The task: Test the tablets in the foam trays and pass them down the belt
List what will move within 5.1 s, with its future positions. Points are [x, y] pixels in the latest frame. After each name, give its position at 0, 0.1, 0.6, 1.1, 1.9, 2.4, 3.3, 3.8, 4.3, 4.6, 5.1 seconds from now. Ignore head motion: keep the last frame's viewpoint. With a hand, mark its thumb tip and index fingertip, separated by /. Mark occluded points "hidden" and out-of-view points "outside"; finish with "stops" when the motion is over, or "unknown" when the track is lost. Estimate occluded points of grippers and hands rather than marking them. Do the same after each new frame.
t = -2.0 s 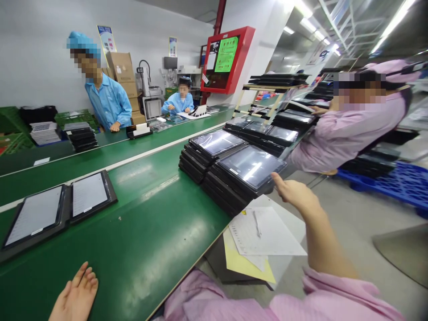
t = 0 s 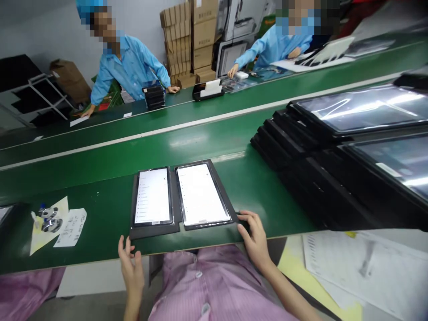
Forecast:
black foam tray with two tablets: [177, 198] [176, 200] [176, 200] [181, 208] [182, 212] stops
left hand: [136, 247]/[122, 236] [132, 247]/[121, 236] [148, 225]/[144, 214] [140, 227]/[130, 211] [142, 243]/[117, 224] [153, 231]/[131, 211] [160, 209]/[154, 190] [171, 199]/[165, 191] [166, 191]/[165, 182] [164, 180]/[162, 180] [168, 180]/[175, 173]
right hand: [239, 222]/[237, 217] [241, 224]/[238, 215] [200, 226]/[196, 214] [236, 219]/[228, 194] [230, 221]/[235, 195] [203, 226]/[199, 201] [212, 205]/[209, 189] [201, 191]/[199, 175] [214, 183]/[211, 177] [214, 179]/[211, 172] [218, 167]/[214, 167]

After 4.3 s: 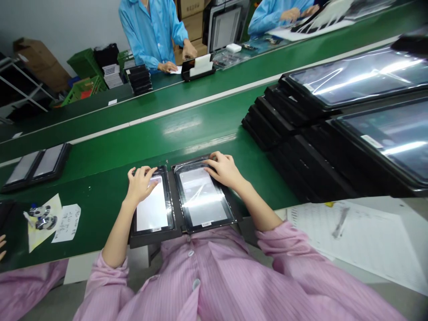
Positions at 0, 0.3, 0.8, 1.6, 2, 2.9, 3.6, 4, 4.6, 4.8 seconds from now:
left hand: [158, 180]/[156, 171] [154, 170]/[153, 170] [159, 169]/[167, 161] [157, 168]/[164, 159] [162, 161]/[162, 166] [170, 176]/[171, 169] [153, 171]/[157, 156] [150, 171]/[157, 153] [154, 194]/[162, 161] [153, 189]/[158, 160]
right hand: [205, 168]/[202, 162] [205, 164]/[202, 158] [209, 151]/[205, 152] [204, 147]/[203, 152] [201, 151]/[203, 155] unknown

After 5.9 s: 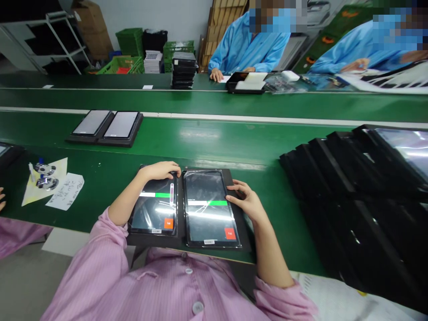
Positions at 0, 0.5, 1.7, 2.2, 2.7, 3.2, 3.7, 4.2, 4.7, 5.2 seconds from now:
left hand: [171, 177]/[178, 178] [171, 178]/[178, 179] [160, 182]/[161, 186] [145, 167]/[147, 161] [179, 164]/[175, 169] [173, 155]/[170, 162] [145, 155]/[149, 151] [128, 216]/[126, 203] [144, 201]/[138, 185] [177, 167]/[176, 160]
right hand: [226, 196]/[227, 190] [226, 191]/[225, 185] [226, 192]/[225, 185] [226, 192]/[225, 185] [226, 191]/[226, 184] [224, 189]/[224, 182] [229, 188]/[231, 181] [245, 225]/[239, 215] [203, 233]/[202, 220] [224, 180]/[222, 176]

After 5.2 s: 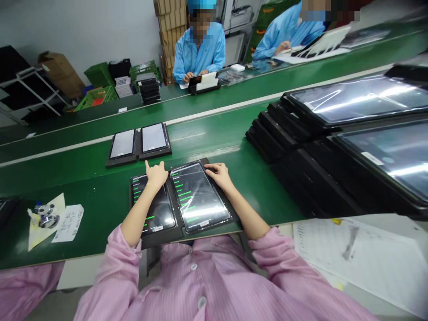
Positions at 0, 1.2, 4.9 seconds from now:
black foam tray with two tablets: [175, 202] [174, 208] [402, 106]
left hand: [164, 170]/[162, 165] [125, 204]/[123, 196] [170, 188]/[171, 183]
right hand: [206, 170]/[204, 166] [207, 172]/[205, 167] [309, 102]/[325, 83]

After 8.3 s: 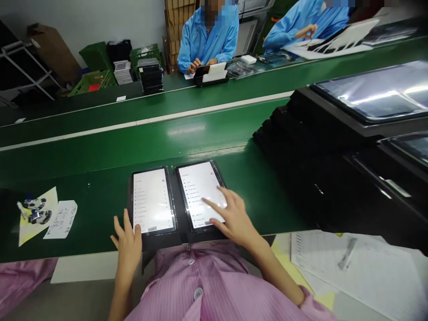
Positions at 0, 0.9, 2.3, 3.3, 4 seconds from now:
left hand: [132, 222]/[125, 211] [137, 228]/[112, 212] [143, 218]/[132, 203] [169, 195]/[162, 187] [156, 183]/[155, 177]
right hand: [209, 215]/[204, 199] [224, 211]/[217, 197] [218, 204]/[222, 187] [209, 177]/[204, 170] [212, 164]/[205, 168]

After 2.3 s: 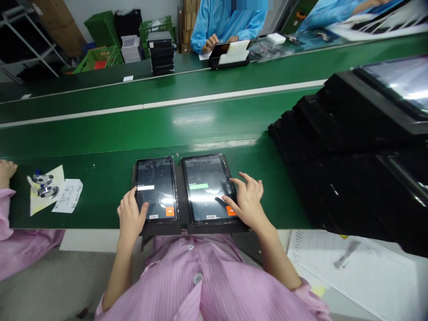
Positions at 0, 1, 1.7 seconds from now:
left hand: [146, 201]/[135, 187] [173, 183]/[166, 174] [161, 169]/[160, 163]
right hand: [223, 195]/[229, 179] [216, 169]/[212, 160] [220, 155]/[212, 159]

